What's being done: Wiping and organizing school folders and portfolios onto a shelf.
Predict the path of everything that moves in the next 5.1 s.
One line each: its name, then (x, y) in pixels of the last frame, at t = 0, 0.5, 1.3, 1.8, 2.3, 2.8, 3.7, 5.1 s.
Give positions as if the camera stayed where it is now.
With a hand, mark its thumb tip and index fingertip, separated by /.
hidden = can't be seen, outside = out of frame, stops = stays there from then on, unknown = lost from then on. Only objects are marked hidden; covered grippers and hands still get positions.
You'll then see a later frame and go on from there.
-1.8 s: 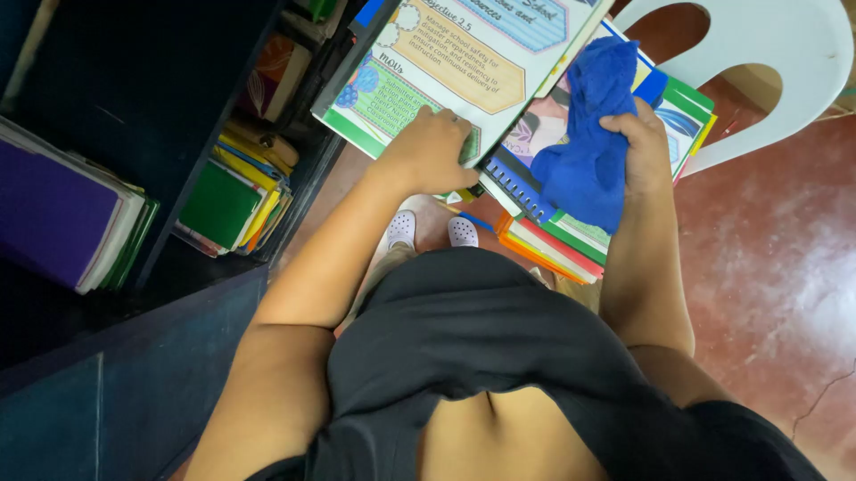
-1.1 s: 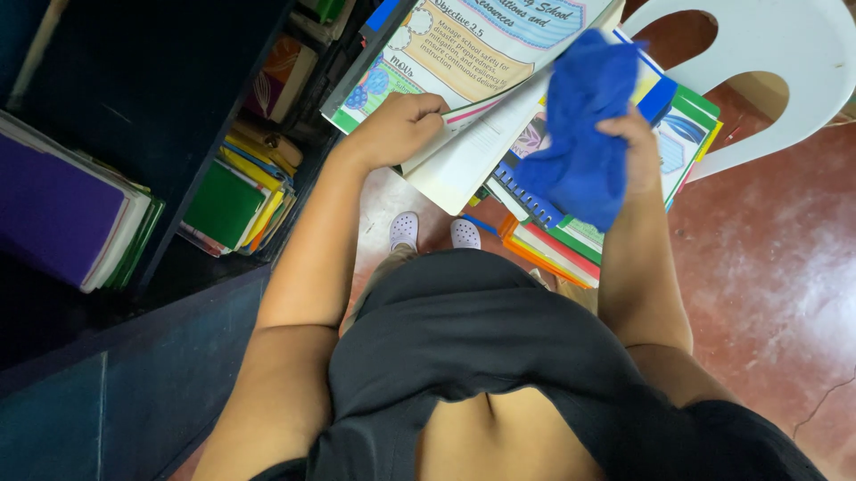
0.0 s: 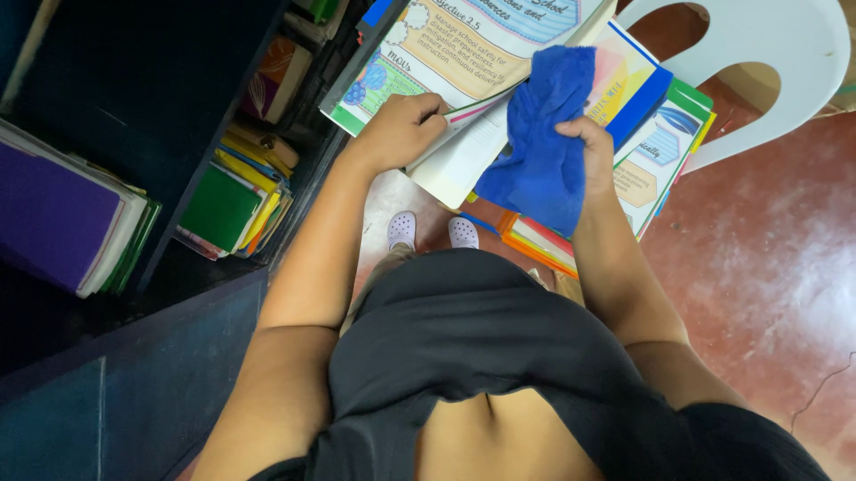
green and white KRA folder: (468, 53) (477, 51) (480, 60) (486, 54) (495, 62) (497, 76) (500, 70) (510, 60)
blue cloth: (542, 140) (546, 141) (571, 161) (572, 161) (578, 157) (656, 132) (525, 155) (554, 142)
left hand: (440, 120)/(442, 129) (453, 149)/(456, 127) (456, 136)/(471, 123) (463, 131)/(471, 121) (478, 159)/(476, 128) (445, 109)/(443, 82) (424, 104)/(415, 87) (424, 99)/(413, 86)
right hand: (572, 133)/(565, 111) (563, 127)/(546, 100) (594, 133)/(586, 119) (595, 138)/(607, 142) (599, 128)/(609, 104) (684, 136)/(711, 83) (524, 152)/(490, 125) (507, 166)/(492, 128)

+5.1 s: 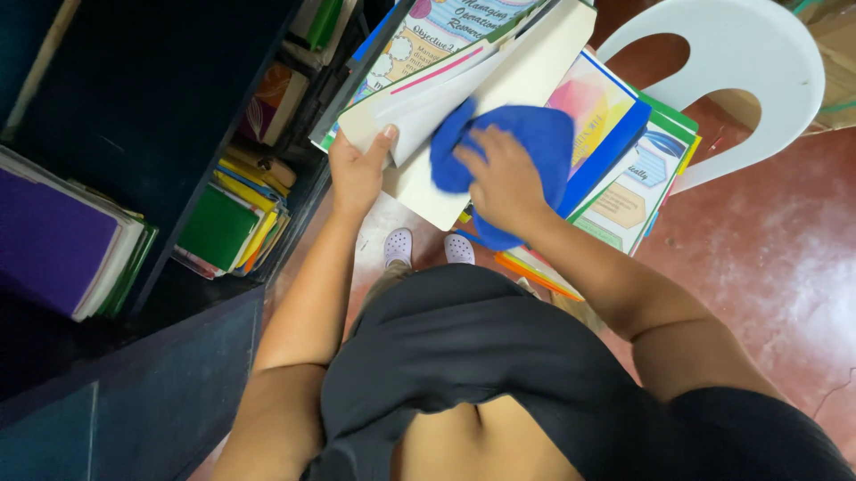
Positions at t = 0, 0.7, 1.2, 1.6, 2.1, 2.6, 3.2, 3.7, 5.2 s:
green and white KRA folder: (465, 83) (450, 86) (449, 91) (418, 85) (433, 119) (434, 118) (418, 94) (421, 90) (456, 58)
blue cloth: (522, 154) (461, 178) (468, 189) (545, 183) (544, 166) (546, 112) (529, 151) (597, 183) (660, 138)
left hand: (388, 131)/(376, 120) (394, 123)/(385, 110) (399, 133)/(392, 118) (424, 154)/(422, 143) (397, 236)/(402, 204) (438, 238)/(455, 190) (372, 169)/(385, 149) (470, 214)/(488, 159) (475, 165)/(491, 136)
right hand: (480, 183)/(459, 148) (443, 204)/(418, 182) (487, 190)/(452, 173) (573, 156)/(562, 120) (567, 132)/(573, 95) (561, 65)/(575, 53) (532, 129)/(555, 109) (593, 156)/(629, 141) (564, 140)/(568, 124)

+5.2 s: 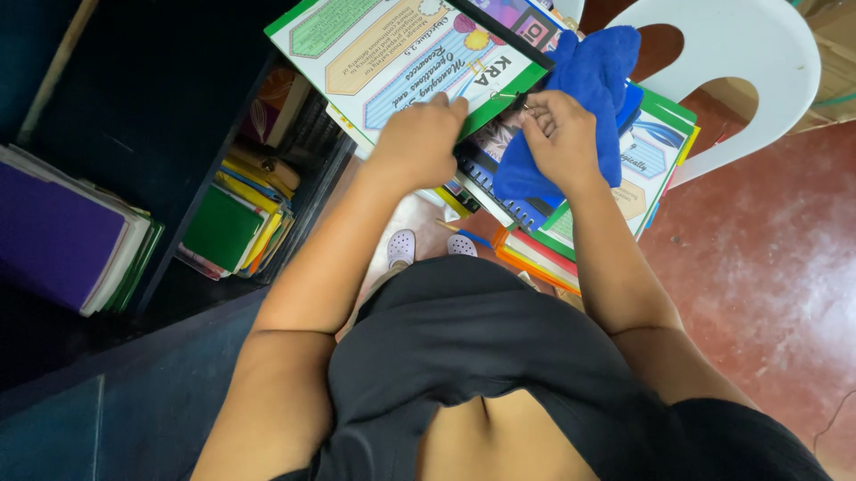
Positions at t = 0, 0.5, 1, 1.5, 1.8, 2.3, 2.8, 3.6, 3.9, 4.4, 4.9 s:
green and white KRA folder: (401, 43) (400, 47) (390, 44) (390, 45) (390, 49) (393, 54) (400, 58) (396, 61) (381, 58) (374, 74) (386, 60)
blue cloth: (588, 114) (588, 114) (588, 114) (588, 114) (588, 114) (588, 114) (588, 114) (588, 114) (588, 114) (572, 103) (450, 115)
left hand: (436, 152)/(448, 120) (454, 139)/(456, 110) (449, 151)/(449, 131) (447, 148)/(446, 134) (446, 153)/(444, 136) (445, 150)/(447, 125) (444, 143)/(450, 118) (447, 145)/(448, 133) (449, 144)/(448, 131) (444, 142)/(453, 131) (403, 139)/(411, 105)
right hand: (528, 118)/(530, 101) (530, 127)/(531, 99) (513, 144)/(475, 120) (515, 151)/(482, 113) (507, 165)/(489, 112) (508, 146)/(510, 120) (513, 127)/(514, 110) (511, 124)/(513, 128) (507, 152)/(498, 105) (594, 107)/(587, 84) (455, 155)/(448, 123)

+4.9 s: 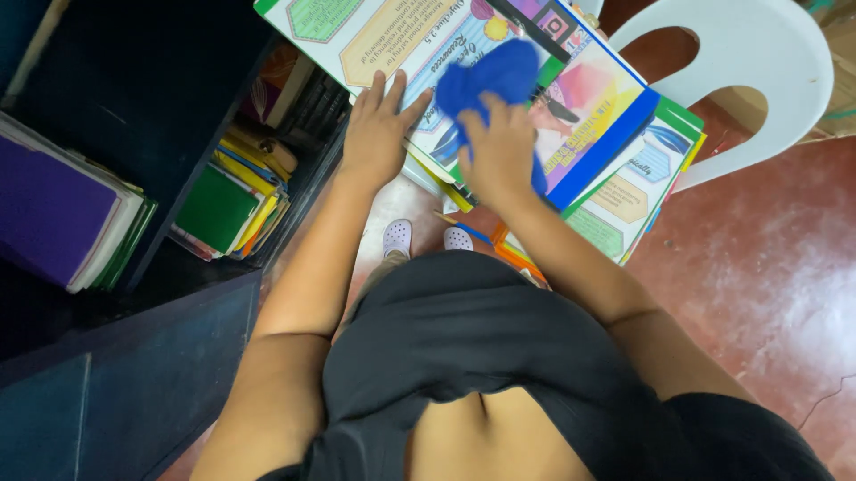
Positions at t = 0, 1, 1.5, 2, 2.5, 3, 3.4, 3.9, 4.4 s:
green and white KRA folder: (408, 43) (360, 98) (375, 115) (396, 96) (422, 95) (413, 61) (386, 98) (319, 150) (198, 171)
blue cloth: (488, 100) (469, 72) (481, 72) (501, 33) (470, 27) (467, 56) (498, 30) (541, 37) (541, 37)
left hand: (414, 125)/(426, 92) (395, 101)/(396, 81) (331, 80)/(290, 65) (306, 76)/(285, 90) (345, 122)/(336, 137) (339, 119)/(339, 134) (339, 171)/(317, 146) (282, 257)/(250, 236) (166, 257)/(136, 238)
right hand: (466, 147)/(464, 114) (464, 118)/(456, 85) (484, 116)/(474, 86) (506, 70)/(499, 26) (461, 51)/(459, 24) (475, 64)/(467, 34) (490, 47)/(475, 16) (415, 128)/(390, 85) (315, 172)/(294, 139)

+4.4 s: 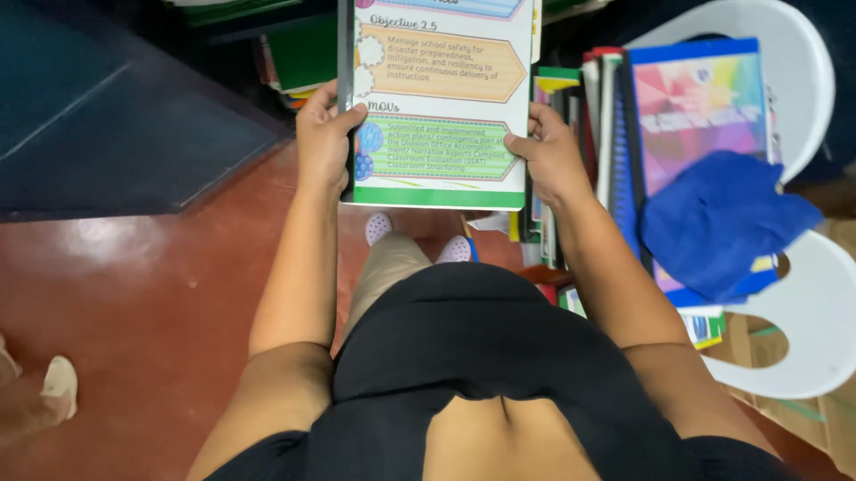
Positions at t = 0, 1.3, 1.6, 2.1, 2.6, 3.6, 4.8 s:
green and white KRA folder: (439, 73) outside outside outside outside outside outside
left hand: (359, 112)/(352, 83) outside outside outside outside outside outside
right hand: (511, 143)/(514, 108) outside outside outside outside outside outside

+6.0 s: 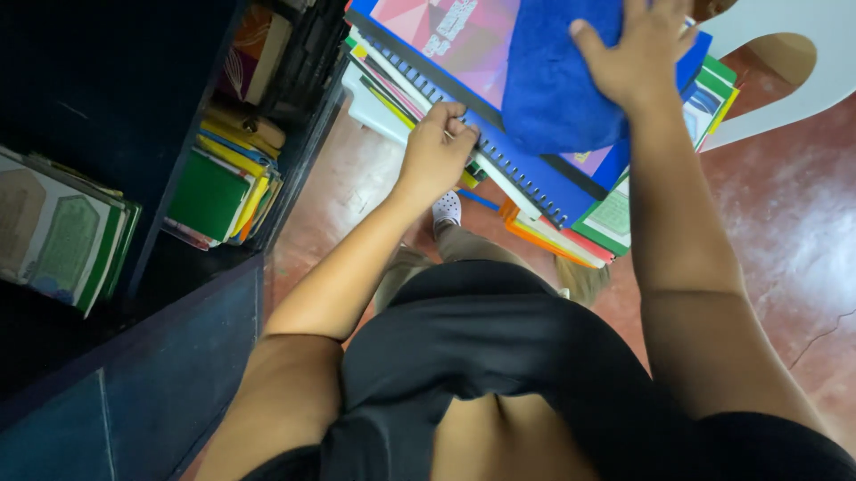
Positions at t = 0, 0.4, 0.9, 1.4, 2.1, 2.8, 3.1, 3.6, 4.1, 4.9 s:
blue cloth: (564, 69) (561, 71) (523, 122) (478, 118) (522, 7) (517, 1) (477, 94) (485, 99) (566, 114) (479, 32)
blue portfolio with pink photo cover: (495, 40) (493, 30) (485, 40) (498, 12) (498, 48) (491, 51) (506, 23) (510, 22) (521, 32) (512, 12)
left hand: (470, 131)/(466, 114) (482, 136)/(467, 103) (408, 89)/(394, 78) (415, 104)/(394, 39) (429, 119)/(408, 48) (427, 120)/(404, 48) (418, 103)/(414, 56) (424, 102)/(409, 33) (431, 110)/(421, 35) (435, 111)/(423, 46)
right hand: (579, 29)/outside (556, 44)/outside (517, 114)/(539, 60) (451, 128)/(435, 80) outside outside (438, 87)/(435, 48) (451, 92)/(468, 34) (549, 110)/(558, 61) (452, 40)/outside

